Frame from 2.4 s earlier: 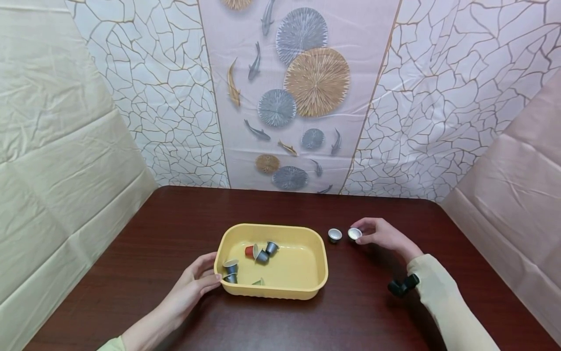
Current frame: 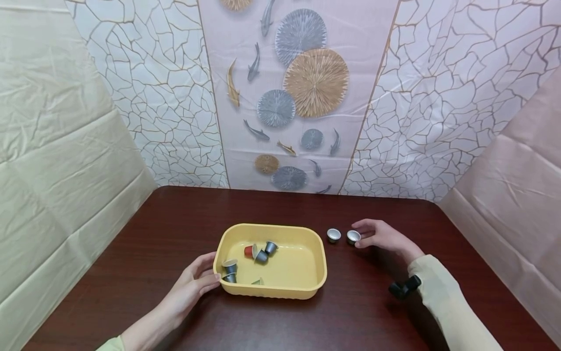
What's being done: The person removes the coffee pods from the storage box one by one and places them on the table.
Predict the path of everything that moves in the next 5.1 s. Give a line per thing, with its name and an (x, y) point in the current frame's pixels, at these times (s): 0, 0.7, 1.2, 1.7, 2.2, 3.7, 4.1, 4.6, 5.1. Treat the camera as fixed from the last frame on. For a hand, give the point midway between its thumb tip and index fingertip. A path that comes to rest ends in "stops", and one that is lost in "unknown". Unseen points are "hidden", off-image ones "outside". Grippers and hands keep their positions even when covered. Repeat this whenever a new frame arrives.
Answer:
right hand: (357, 234) (347, 221) (328, 215) (310, 226) (290, 236) (277, 256) (278, 256) (278, 255) (276, 245)

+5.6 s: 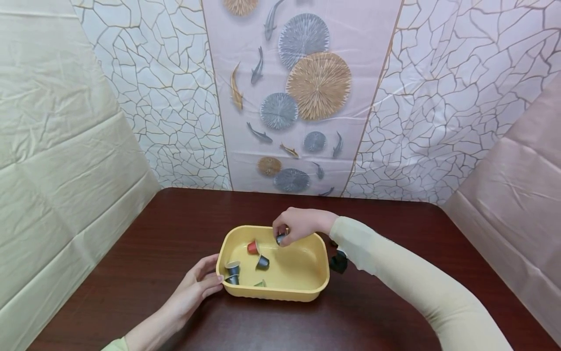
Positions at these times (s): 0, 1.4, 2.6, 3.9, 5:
dark coffee pod with silver lid: (281, 238) (315, 232) (333, 232) (339, 252) (339, 255)
right hand: (284, 241) (314, 237) (333, 233) (341, 252) (341, 256)

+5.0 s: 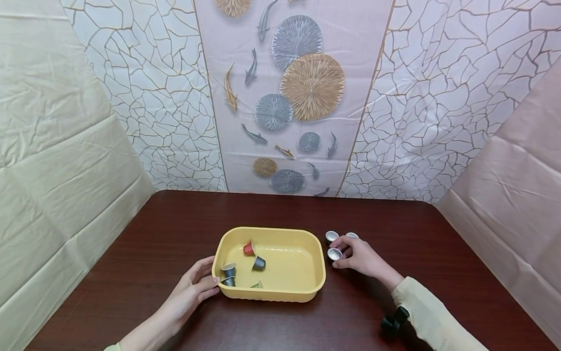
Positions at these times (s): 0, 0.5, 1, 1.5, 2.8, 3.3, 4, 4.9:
right hand: (337, 255) (337, 254) (340, 251) (345, 243) (296, 226) (274, 232) (263, 252) (263, 266)

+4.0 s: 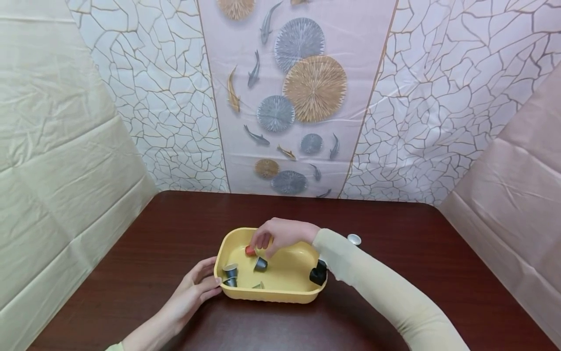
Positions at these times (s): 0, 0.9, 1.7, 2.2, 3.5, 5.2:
dark coffee pod with silver lid: (260, 264) (261, 263) (264, 250) (271, 242) (295, 233) (346, 242)
right hand: (264, 253) (264, 266) (268, 254) (277, 243) (297, 236) (348, 242)

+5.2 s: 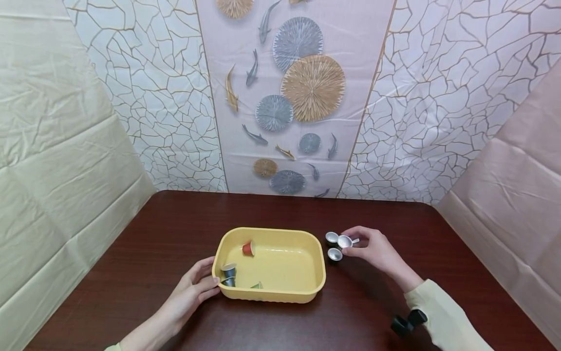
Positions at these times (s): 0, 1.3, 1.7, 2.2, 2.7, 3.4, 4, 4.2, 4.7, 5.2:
dark coffee pod with silver lid: (345, 242) (356, 256) stops
right hand: (346, 242) (359, 255) (359, 256) (359, 257) (361, 254) (363, 244) (348, 228) (339, 223) (311, 219) (281, 224)

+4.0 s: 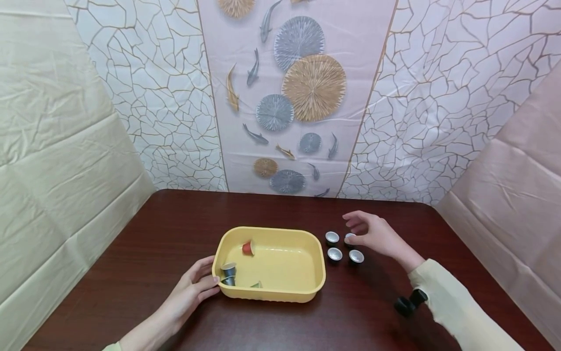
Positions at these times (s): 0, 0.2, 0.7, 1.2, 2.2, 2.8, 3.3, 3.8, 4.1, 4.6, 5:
red coffee pod: (247, 249) (247, 249) (247, 249) (247, 249) (247, 249) (243, 254) (243, 259) stops
right hand: (348, 228) (339, 222) (311, 219) (281, 223) (253, 243) (252, 258) (250, 262) stops

